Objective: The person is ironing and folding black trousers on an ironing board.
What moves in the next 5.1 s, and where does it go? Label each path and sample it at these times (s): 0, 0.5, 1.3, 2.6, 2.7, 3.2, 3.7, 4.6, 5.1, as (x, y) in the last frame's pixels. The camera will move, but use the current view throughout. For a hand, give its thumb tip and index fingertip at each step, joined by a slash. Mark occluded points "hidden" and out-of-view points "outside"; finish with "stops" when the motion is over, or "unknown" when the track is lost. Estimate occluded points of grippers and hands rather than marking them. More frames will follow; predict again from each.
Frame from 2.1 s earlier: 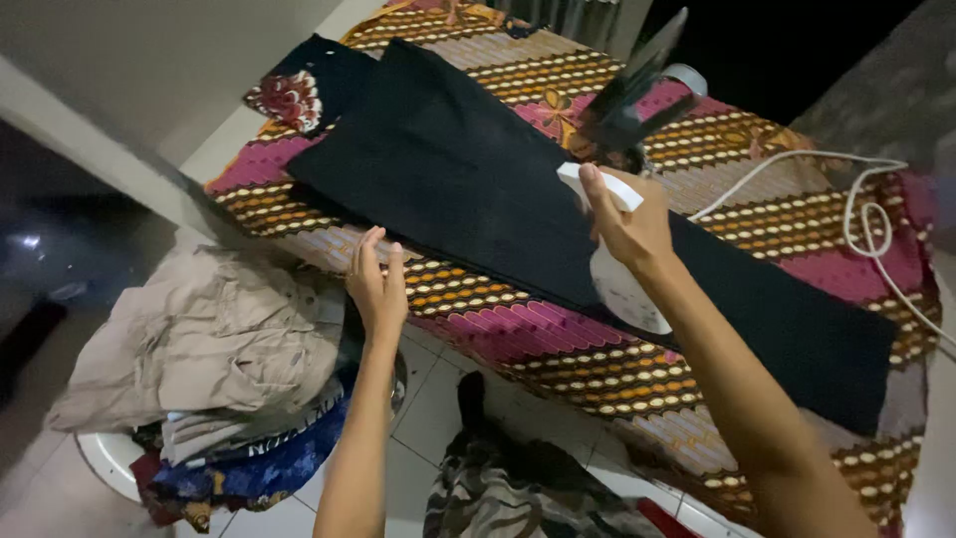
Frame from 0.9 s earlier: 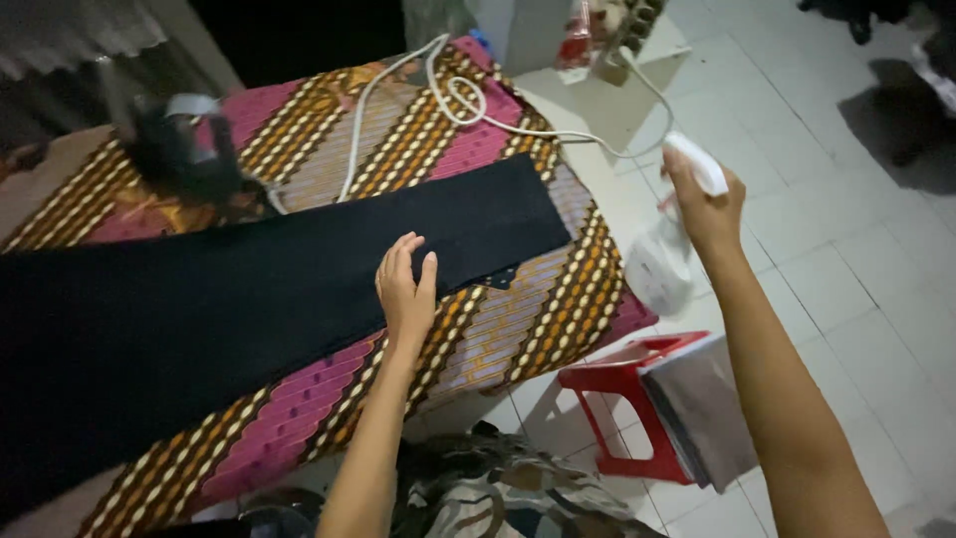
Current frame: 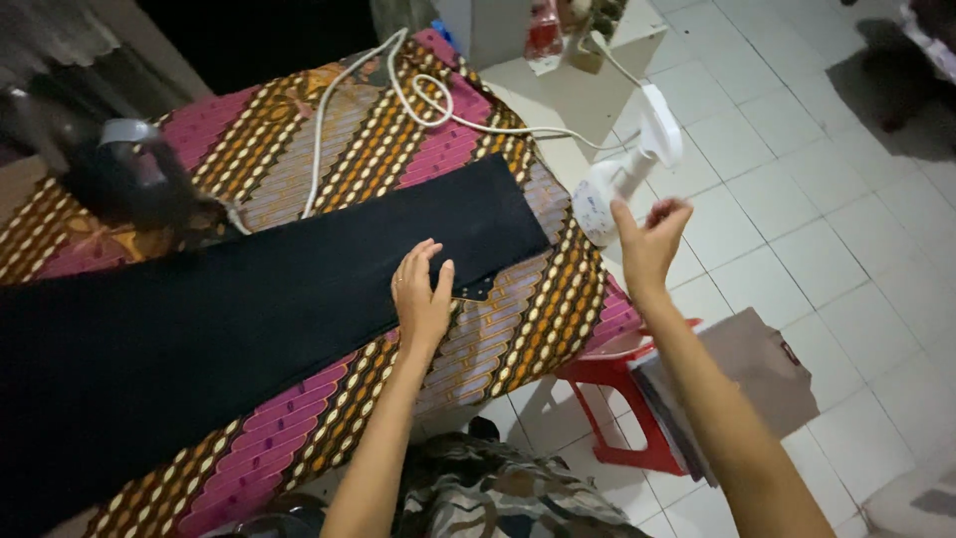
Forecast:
grey corded clothes iron: (113, 161) (113, 161) (102, 158) (334, 264) (333, 247) (367, 244) (358, 250) (473, 192) (474, 208)
left hand: (447, 265)/(438, 247) (293, 307)/(284, 293) (70, 369)/(62, 356) (303, 288)/(271, 261) (302, 289)/(271, 261) (304, 287)/(273, 260) (318, 278)/(289, 249) (365, 263)/(334, 233) (366, 262)/(335, 233)
right hand: (616, 202)/(657, 204) (358, 227)/(366, 214) (138, 132)/(141, 104) (319, 218)/(364, 223) (316, 202)/(362, 210) (356, 201)/(400, 211) (344, 205)/(386, 213) (469, 139)/(507, 158) (472, 158)/(509, 180)

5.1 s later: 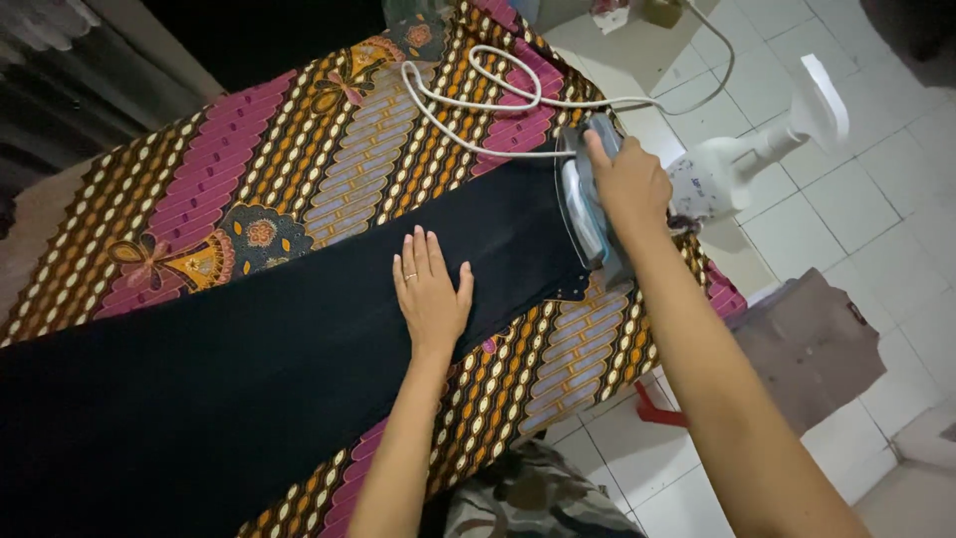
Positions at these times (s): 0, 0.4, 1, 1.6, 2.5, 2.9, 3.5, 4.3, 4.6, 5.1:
grey corded clothes iron: (593, 194) (594, 180) (563, 243) (532, 206) (512, 238) (537, 209) (590, 226) (446, 264) (491, 236) (364, 265)
left hand: (464, 265)/(427, 234) (463, 264)/(427, 233) (461, 264)/(425, 231) (454, 267)/(417, 236) (454, 265)/(416, 234) (455, 265)/(418, 234) (443, 276)/(407, 240) (358, 328)/(292, 313) (354, 350)/(278, 351) (338, 380)/(255, 395)
right hand: (588, 135)/(621, 157) (592, 112)/(623, 136) (553, 205)/(584, 210) (515, 147)/(551, 165) (497, 188)/(538, 196) (516, 164)/(557, 170) (588, 171)/(625, 190) (407, 255)/(448, 242) (463, 216)/(489, 200) (296, 243)/(352, 224)

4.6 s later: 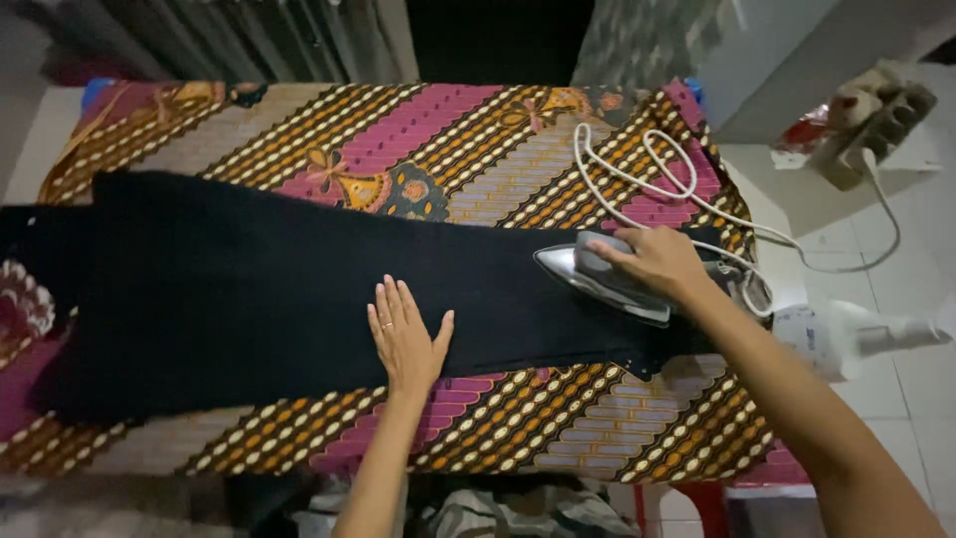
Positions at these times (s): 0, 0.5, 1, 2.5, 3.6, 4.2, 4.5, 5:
grey corded clothes iron: (605, 278) (495, 250) (590, 302) (383, 335) (292, 332) (270, 387) (273, 393) (430, 341)
left hand: (448, 312)/(396, 282) (426, 328)/(364, 305) (424, 332)/(364, 307) (296, 363)/(245, 352) (170, 400)/(181, 420) (170, 399)/(180, 416) (167, 398)/(180, 417) (230, 358)/(165, 366)
right hand: (593, 250)/(614, 250) (461, 208)/(500, 216) (575, 261)/(599, 279) (332, 315)/(386, 310) (234, 314)/(292, 306) (210, 382)/(274, 356) (212, 396)/(278, 371) (395, 318)/(427, 310)

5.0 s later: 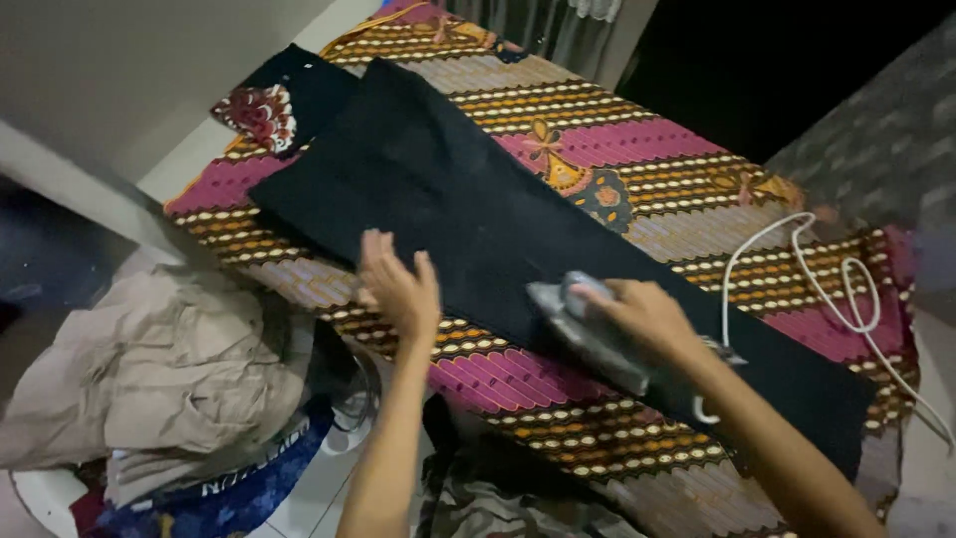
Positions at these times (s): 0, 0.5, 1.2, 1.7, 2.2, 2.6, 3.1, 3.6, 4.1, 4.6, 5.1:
grey corded clothes iron: (590, 329) (610, 263) (611, 259) (673, 285) (555, 280) (516, 201) (517, 222) (528, 198) (520, 182) (531, 178) (590, 216)
left hand: (422, 253)/(383, 232) (567, 295)/(523, 236) (566, 298)/(522, 236) (560, 305)/(518, 241) (492, 279)/(437, 219) (486, 281)/(429, 219) (483, 258)/(427, 205) (499, 243)/(449, 186) stops
right hand: (581, 293)/(594, 301) (609, 224)/(629, 248) (602, 209)/(629, 240) (680, 231)/(698, 266) (540, 246)/(565, 265) (496, 151)/(529, 180) (503, 177)/(532, 205) (514, 153)/(546, 178) (510, 134)/(536, 162) (519, 124)/(551, 157) (584, 167)/(614, 200)

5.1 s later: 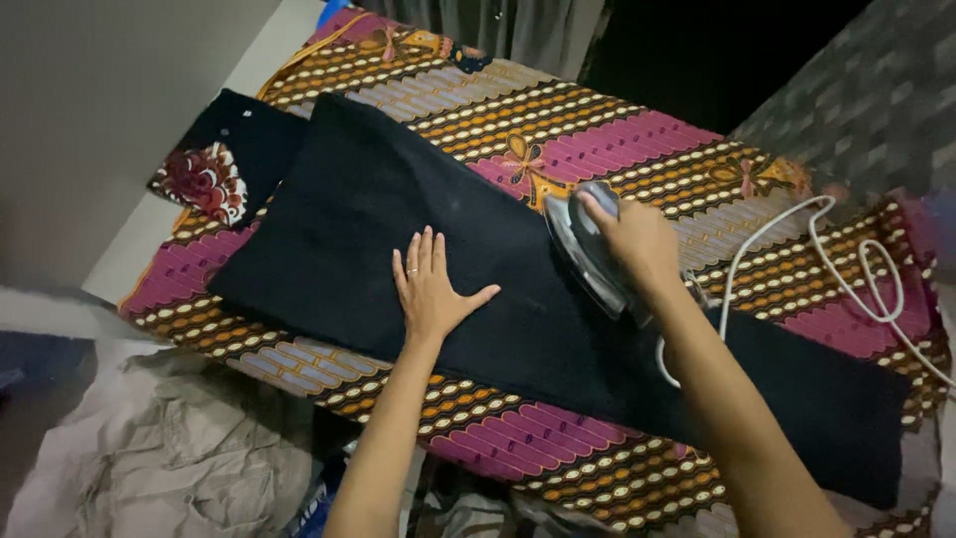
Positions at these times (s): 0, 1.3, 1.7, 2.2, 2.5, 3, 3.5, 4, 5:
grey corded clothes iron: (593, 250) (540, 234) (471, 321) (358, 316) (380, 331) (307, 288) (319, 294) (328, 322) (420, 319)
left hand: (496, 287)/(435, 232) (482, 295)/(418, 244) (319, 311)/(249, 313) (269, 306)/(261, 322) (252, 294)/(250, 309) (244, 311)/(240, 316) (244, 320)/(243, 325) (235, 322)/(236, 328) (271, 295)/(254, 282)
right hand: (580, 200)/(617, 226) (516, 190)/(548, 207) (455, 293)/(478, 291) (305, 289)/(361, 288) (348, 314)/(396, 308) (254, 255)/(309, 254) (261, 261)/(324, 261) (289, 301)/(338, 291) (390, 293)/(427, 288)

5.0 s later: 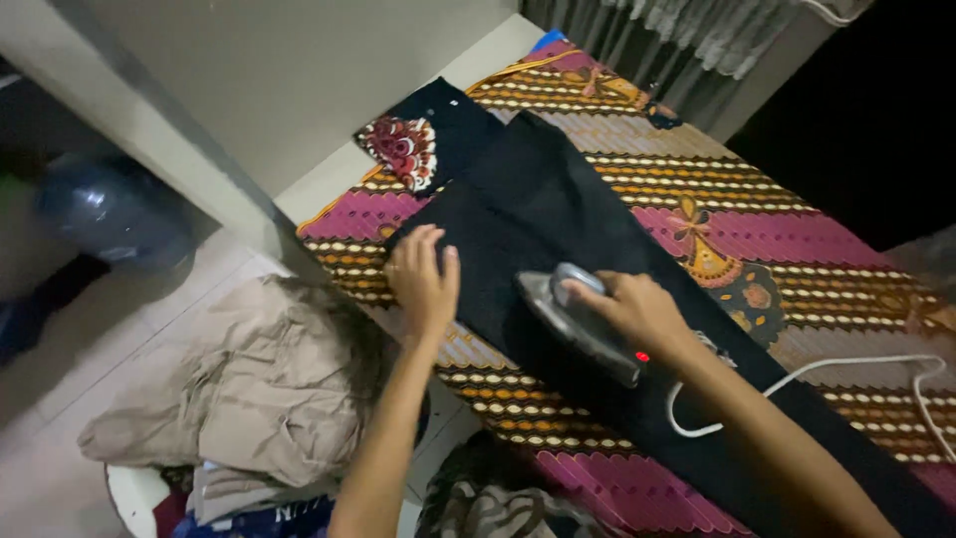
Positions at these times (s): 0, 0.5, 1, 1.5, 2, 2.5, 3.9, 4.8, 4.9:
grey corded clothes iron: (580, 321) (560, 261) (545, 255) (578, 240) (577, 245) (659, 257) (546, 150) (699, 345) (697, 377)
left hand: (451, 249)/(438, 232) (491, 256)/(459, 225) (489, 264)/(461, 233) (486, 259)/(458, 228) (486, 259)/(459, 228) (494, 256)/(463, 224) (533, 237)/(499, 199) (601, 338)/(582, 286) (613, 355)/(583, 298)
right hand: (571, 289)/(588, 295) (547, 219)/(579, 237) (520, 213)/(554, 232) (572, 192)/(603, 217) (568, 199)/(593, 227) (664, 214)/(679, 237) (532, 98)/(562, 125) (700, 296)/(717, 317) (705, 337)/(722, 357)

